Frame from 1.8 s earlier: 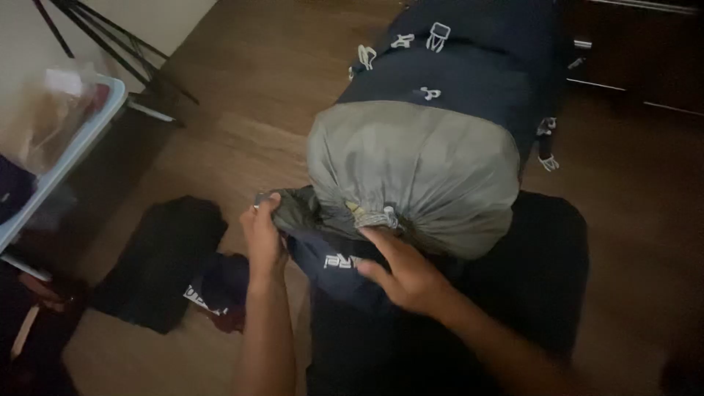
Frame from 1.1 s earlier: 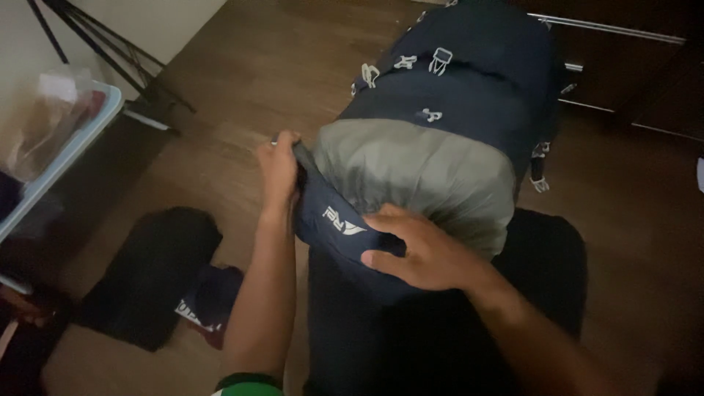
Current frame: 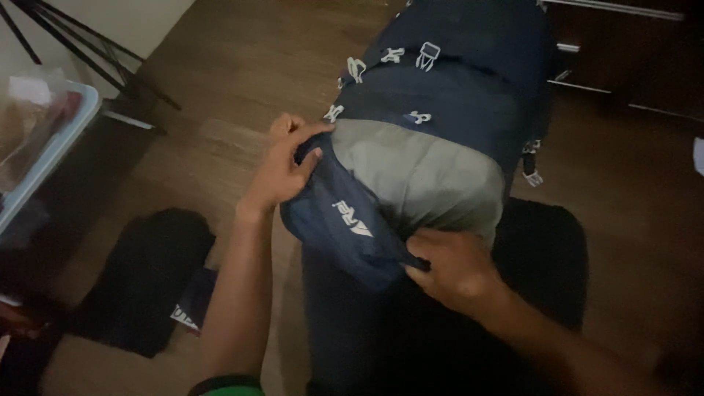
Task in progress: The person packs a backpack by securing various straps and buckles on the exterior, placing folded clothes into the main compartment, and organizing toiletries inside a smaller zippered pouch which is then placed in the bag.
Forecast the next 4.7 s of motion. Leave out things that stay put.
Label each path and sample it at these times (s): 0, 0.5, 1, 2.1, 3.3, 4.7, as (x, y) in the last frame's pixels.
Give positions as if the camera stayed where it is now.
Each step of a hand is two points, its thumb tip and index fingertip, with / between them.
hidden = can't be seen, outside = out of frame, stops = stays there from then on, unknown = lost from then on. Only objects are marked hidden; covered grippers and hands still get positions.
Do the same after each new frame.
navy blue hiking backpack: (421, 130) (417, 132) (413, 131) (423, 126) (434, 108) (386, 116)
left hand: (317, 155)/(329, 129) (318, 160)/(330, 143) (368, 214)/(374, 197) (450, 155)/(447, 151) (344, 91)/(340, 99) (443, 208)/(436, 186)
right hand: (409, 273)/(413, 259) (443, 283)/(447, 276) (464, 276)/(479, 288) (529, 150)/(530, 155) (542, 122)/(535, 132) (444, 194)/(448, 195)

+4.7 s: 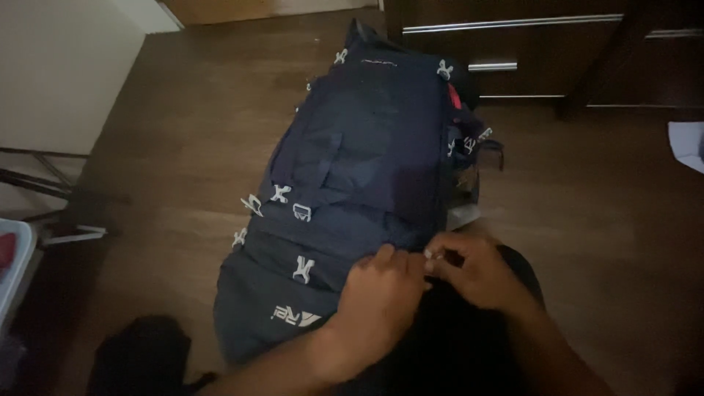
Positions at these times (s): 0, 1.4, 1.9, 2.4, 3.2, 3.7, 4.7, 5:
navy blue hiking backpack: (347, 198) (347, 193) (355, 196) (362, 206) (353, 212) (356, 219) (356, 225) (351, 228)
left hand: (430, 292)/(417, 270) (408, 263)/(396, 264) (412, 267)/(405, 269) (336, 217)/(325, 177) (324, 231)/(319, 216) (320, 252)/(322, 230) (331, 260)/(318, 257) (325, 259)/(308, 252)
right hand: (425, 264)/(430, 263) (416, 277)/(417, 263) (475, 270)/(471, 256) (503, 246)/(500, 235) (500, 243)/(503, 205) (341, 238)/(319, 225) (332, 242)/(323, 228) (325, 252)/(316, 236)

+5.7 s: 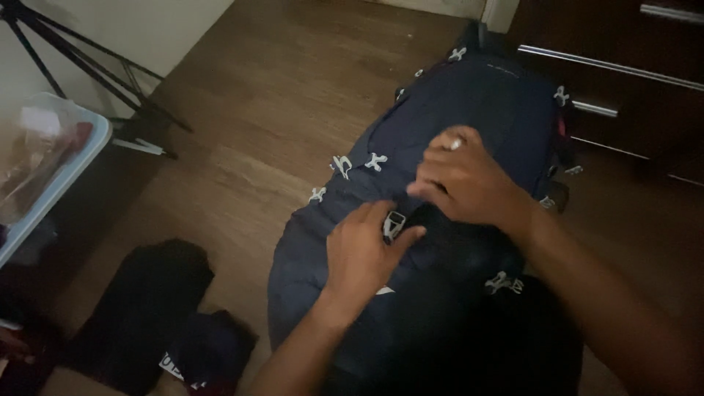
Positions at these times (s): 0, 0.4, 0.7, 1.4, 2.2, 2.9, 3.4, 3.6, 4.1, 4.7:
navy blue hiking backpack: (433, 209) (438, 210) (432, 207) (432, 204) (431, 200) (441, 194) (457, 207) (450, 208) (455, 201) (457, 203)
left hand: (416, 228)/(393, 204) (415, 218)/(399, 216) (414, 215)/(401, 211) (423, 197)/(408, 194) (424, 206)/(411, 195) (432, 201)/(419, 193) (374, 172)/(364, 147) (386, 173)/(392, 153) (395, 164)/(404, 148) (389, 156)/(397, 144)
right hand: (412, 194)/(429, 189) (399, 167)/(426, 177) (405, 150)/(432, 162) (423, 136)/(437, 142) (419, 137)/(437, 146) (430, 120)/(451, 133) (521, 118)/(530, 106) (584, 159)/(602, 142) (547, 244)/(552, 237) (610, 304)/(594, 264)

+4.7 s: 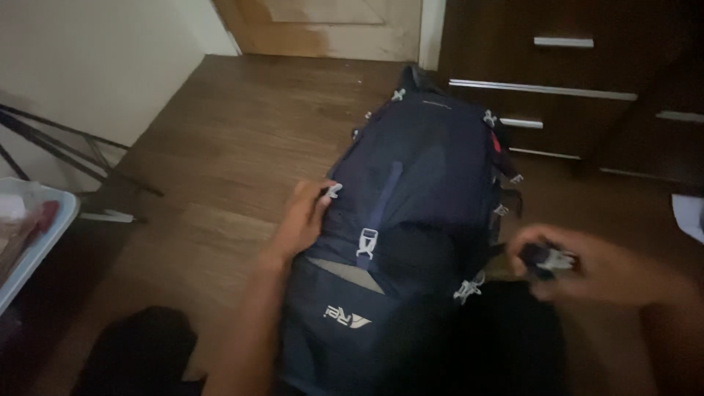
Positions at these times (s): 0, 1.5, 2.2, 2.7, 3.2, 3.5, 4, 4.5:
navy blue hiking backpack: (394, 229) (378, 225) (378, 229) (380, 230) (388, 228) (389, 227) (392, 226) (395, 223)
left hand: (326, 196)/(332, 184) (325, 202)/(331, 188) (327, 205)/(334, 190) (414, 215)/(432, 188) (405, 224)/(403, 204) (396, 224)/(394, 202) (364, 202)/(365, 180) (339, 201)/(346, 184)
right hand: (537, 295)/(518, 261) (424, 196)/(426, 194) (409, 199)/(415, 201) (421, 209)/(419, 206) (416, 218)/(418, 209) (406, 214)/(411, 212) (375, 195)/(374, 188) (363, 186)/(362, 195)

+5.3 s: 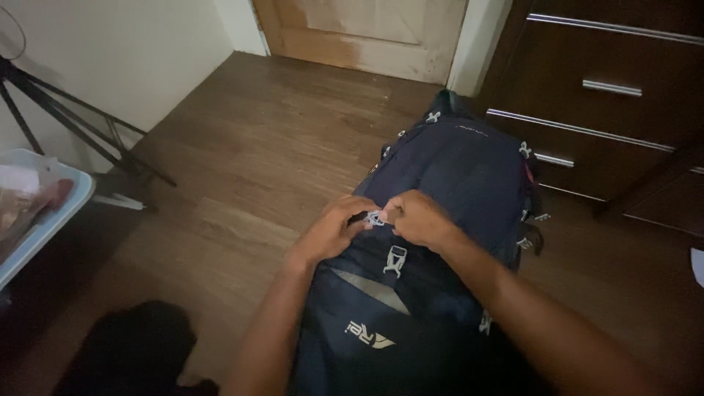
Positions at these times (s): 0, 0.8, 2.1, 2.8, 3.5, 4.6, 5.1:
navy blue hiking backpack: (420, 247) (416, 252) (445, 260) (445, 230) (456, 233) (458, 244) (466, 238)
left hand: (370, 227)/(379, 209) (382, 230)/(390, 215) (408, 256)/(413, 235) (418, 137)/(400, 149) (433, 141)/(428, 134) (455, 152)/(461, 142) (480, 152)/(487, 119)
right hand: (381, 215)/(384, 219) (395, 229)/(419, 231) (481, 283)/(487, 307) (541, 211)/(540, 205) (590, 180)/(581, 173) (469, 157)/(469, 147) (486, 158)/(486, 135)

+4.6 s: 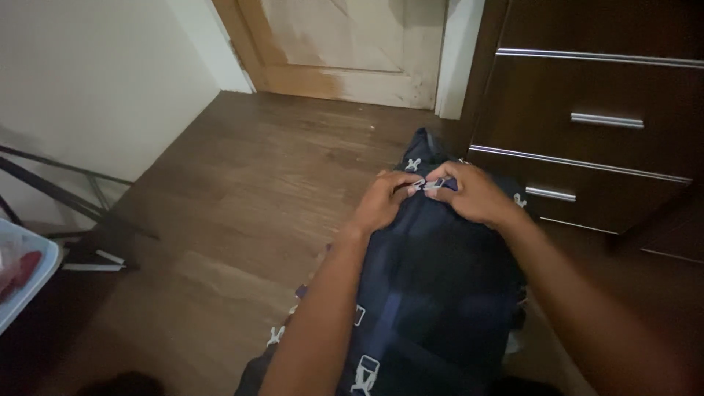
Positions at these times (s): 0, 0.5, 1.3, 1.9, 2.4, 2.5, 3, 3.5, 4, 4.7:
left hand: (414, 190)/(420, 179) (434, 195)/(439, 158) (433, 201)/(440, 180) (426, 199)/(432, 182) (421, 198)/(427, 181) (422, 197)/(428, 181) (413, 189)/(411, 149) (406, 190)/(413, 173) (408, 186)/(413, 165) (407, 192)/(411, 173)
right hand: (428, 196)/(430, 184) (443, 199)/(443, 173) (447, 193)/(445, 177) (464, 213)/(467, 203) (506, 220)/(508, 209) (473, 204)/(476, 183) (412, 170)/(424, 174) (423, 185)/(421, 176) (422, 172)/(419, 166) (414, 184)/(415, 172)

